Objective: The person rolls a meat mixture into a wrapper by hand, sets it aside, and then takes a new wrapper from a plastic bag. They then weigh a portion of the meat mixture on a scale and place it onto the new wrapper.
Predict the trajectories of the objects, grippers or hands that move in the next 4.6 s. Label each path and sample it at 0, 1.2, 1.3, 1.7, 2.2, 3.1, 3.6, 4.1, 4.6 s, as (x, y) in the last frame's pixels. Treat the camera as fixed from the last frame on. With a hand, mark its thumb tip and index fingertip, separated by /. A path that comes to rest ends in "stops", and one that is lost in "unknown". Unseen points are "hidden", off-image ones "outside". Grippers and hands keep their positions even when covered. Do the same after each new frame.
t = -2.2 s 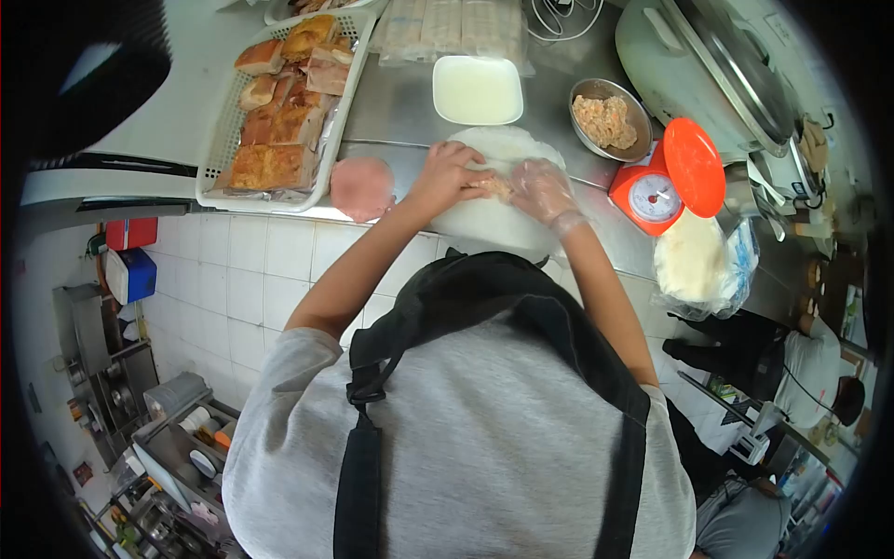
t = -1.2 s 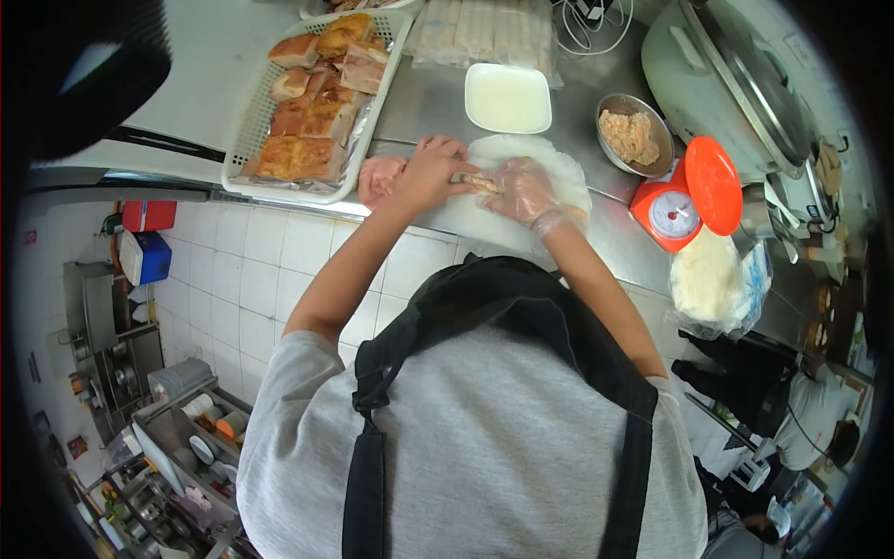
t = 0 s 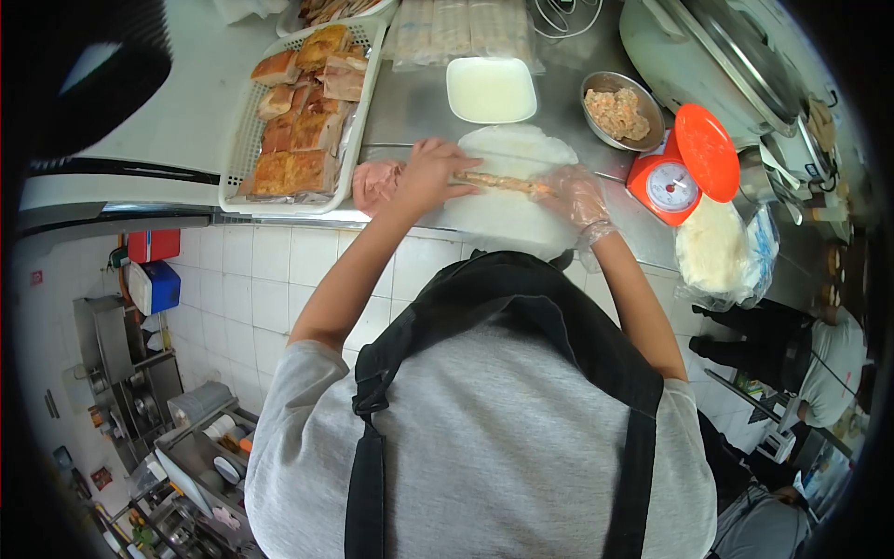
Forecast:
white spring roll wrapper with meat filling: (511, 186) (523, 188) (531, 188) (538, 189) (537, 190) (545, 159) (550, 156) (547, 163) (540, 167)
left hand: (471, 188)/(476, 165) (474, 223)/(490, 208) (488, 237)/(508, 228) (496, 248)/(516, 229) (502, 237)/(516, 228) (504, 157)/(516, 128) (490, 164)/(525, 119) (514, 159)/(524, 120) (511, 176)/(526, 122)
right hand: (537, 200)/(540, 180) (565, 205)/(567, 185) (574, 201)/(575, 180) (602, 206)/(599, 189) (598, 228)/(609, 194) (605, 170)/(609, 164) (517, 176)/(510, 157) (498, 187)/(494, 167) (549, 197)/(543, 178)

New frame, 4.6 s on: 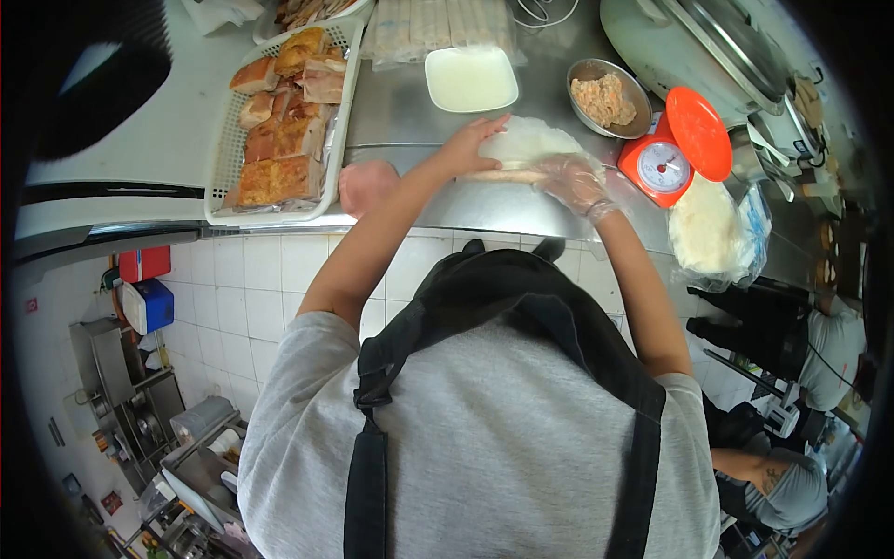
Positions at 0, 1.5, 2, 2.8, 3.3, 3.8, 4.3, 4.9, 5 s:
white spring roll wrapper with meat filling: (528, 158) (544, 163) (537, 165) (537, 170) (531, 164) (532, 159) (524, 159) (519, 173) (519, 173)
left hand: (499, 169)/(512, 113) (539, 172)/(540, 140) (532, 178)/(552, 124) (522, 180)/(553, 132) (524, 148)/(539, 127) (520, 144)/(539, 128) (520, 147)/(526, 121) (470, 188)/(470, 172) (460, 180)/(459, 168)
right hand: (539, 188)/(532, 169) (590, 173)/(596, 174) (554, 199)/(553, 181) (566, 218)/(566, 199) (508, 189)/(512, 178) (499, 193)/(498, 179) (498, 195)/(503, 177) (562, 212)/(566, 201) (570, 214)/(575, 205)

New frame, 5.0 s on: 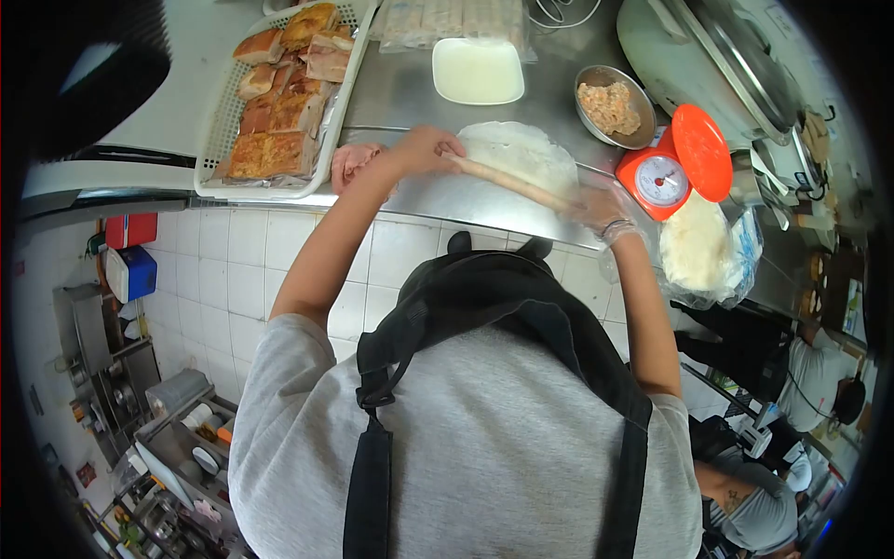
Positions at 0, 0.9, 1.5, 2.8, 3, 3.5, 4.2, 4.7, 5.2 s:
white spring roll wrapper with meat filling: (515, 170) (524, 167) (537, 173) (512, 161) (514, 159) (512, 160) (516, 153) stops
left hand: (455, 172)/(456, 159) (508, 188)/(523, 167) (512, 184)/(525, 170) (509, 178)/(523, 151) (510, 173)/(525, 147) (507, 172)/(524, 136) (517, 172)/(526, 148) stops
right hand: (563, 217)/(569, 208) (533, 199)/(537, 183) (580, 228)/(590, 213) (531, 173)/(533, 165) (521, 178)/(523, 162) (538, 169)/(528, 158) (521, 169)/(524, 152) (564, 207)/(573, 191) (485, 119)/(494, 75)

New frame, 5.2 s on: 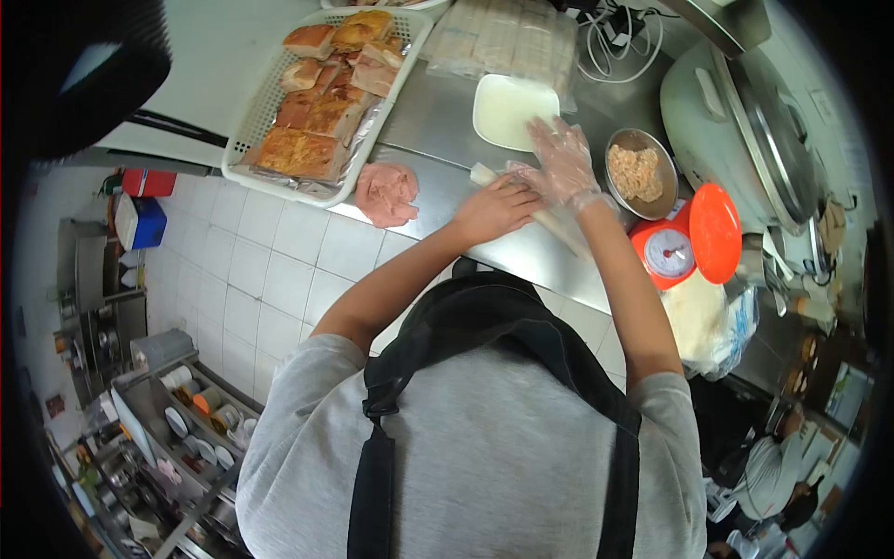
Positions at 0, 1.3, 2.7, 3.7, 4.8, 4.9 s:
left hand: (529, 223)/(543, 203) (518, 214)/(527, 206) stops
right hand: (514, 166)/(532, 123) (534, 235)/(522, 183) (573, 274)/(572, 219) (547, 251)/(553, 193) (557, 232)/(559, 217) (538, 226)/(539, 208)

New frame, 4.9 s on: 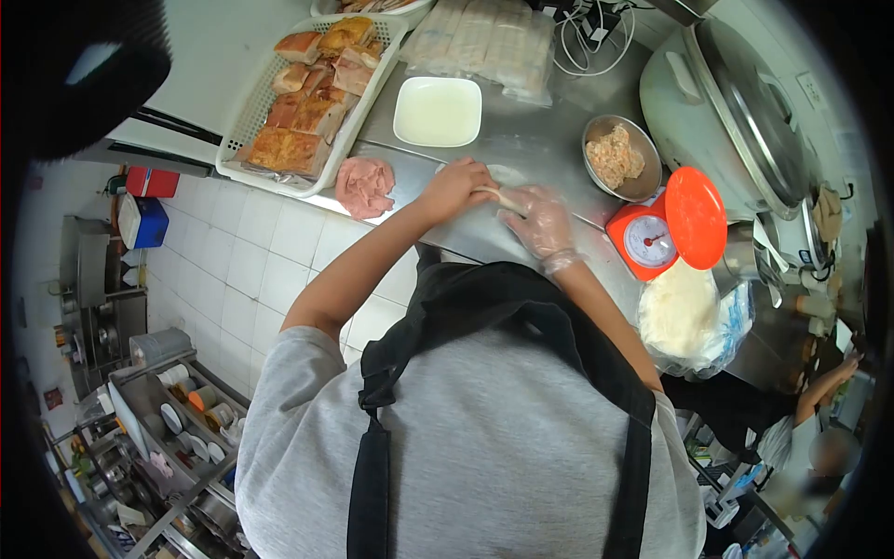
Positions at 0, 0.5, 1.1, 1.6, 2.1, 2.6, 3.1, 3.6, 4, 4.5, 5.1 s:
white spring roll wrapper with meat filling: (503, 196) (500, 192) (506, 191) (513, 191) (512, 187) (507, 185) (507, 180) (513, 186) (517, 184) (515, 202) (546, 179)
left hand: (492, 200)/(494, 190) (499, 201)/(512, 177) (505, 189)/(517, 168) (501, 198)/(514, 179) (504, 191)/(515, 175) (498, 197)/(516, 176) (500, 186)/(514, 169) (508, 195)/(519, 172) (512, 193)/(520, 171) (511, 212)/(523, 187) (568, 189)/(574, 171)
right hand: (508, 213)/(509, 196) (515, 204)/(512, 194) (516, 210)/(516, 189) (543, 224)/(549, 205) (525, 209)/(529, 185) (523, 199)/(520, 180) (519, 196)/(517, 176) (531, 190)/(528, 181) (534, 209)/(534, 183) (544, 233)/(554, 210) (552, 175)/(557, 166)

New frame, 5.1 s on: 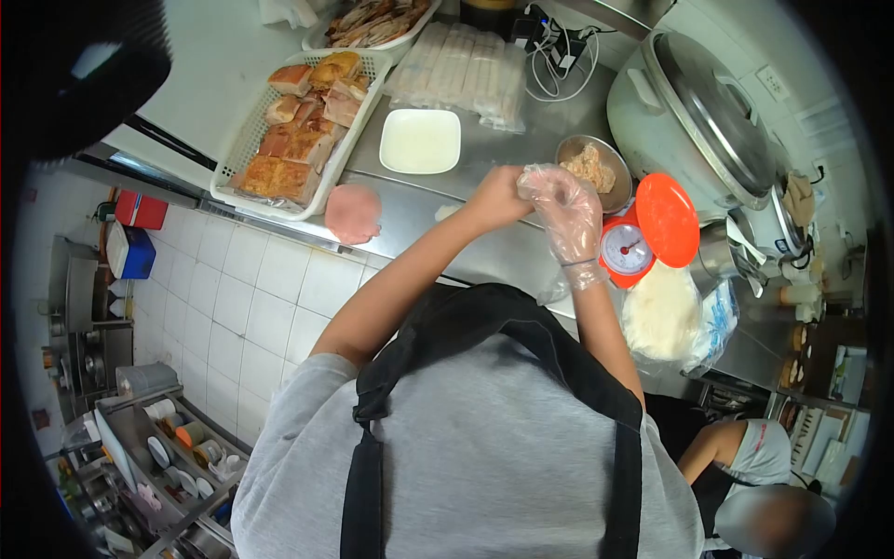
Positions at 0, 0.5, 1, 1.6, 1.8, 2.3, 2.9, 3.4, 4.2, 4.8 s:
white spring roll wrapper with meat filling: (522, 193) (524, 176) (528, 187) (537, 187) (533, 171) (539, 182) (531, 180) (524, 171) (529, 171) (539, 156)
left hand: (543, 201)/(547, 185) (538, 191)/(534, 178) (543, 199)/(537, 183) (561, 193)/(554, 184) (554, 177)/(539, 177) (569, 189)/(551, 190) (563, 185)/(555, 188) (550, 182)/(527, 188) (564, 198)/(565, 190) (562, 165)/(537, 176)
right hand: (527, 186)/(532, 179) (538, 178)/(538, 155) (541, 192)/(540, 171) (552, 191)/(554, 181) (549, 195)/(550, 177) (539, 206)/(545, 185) (539, 215)/(552, 176) (530, 200)/(536, 175) (526, 204)/(541, 179) (536, 209)/(547, 168)

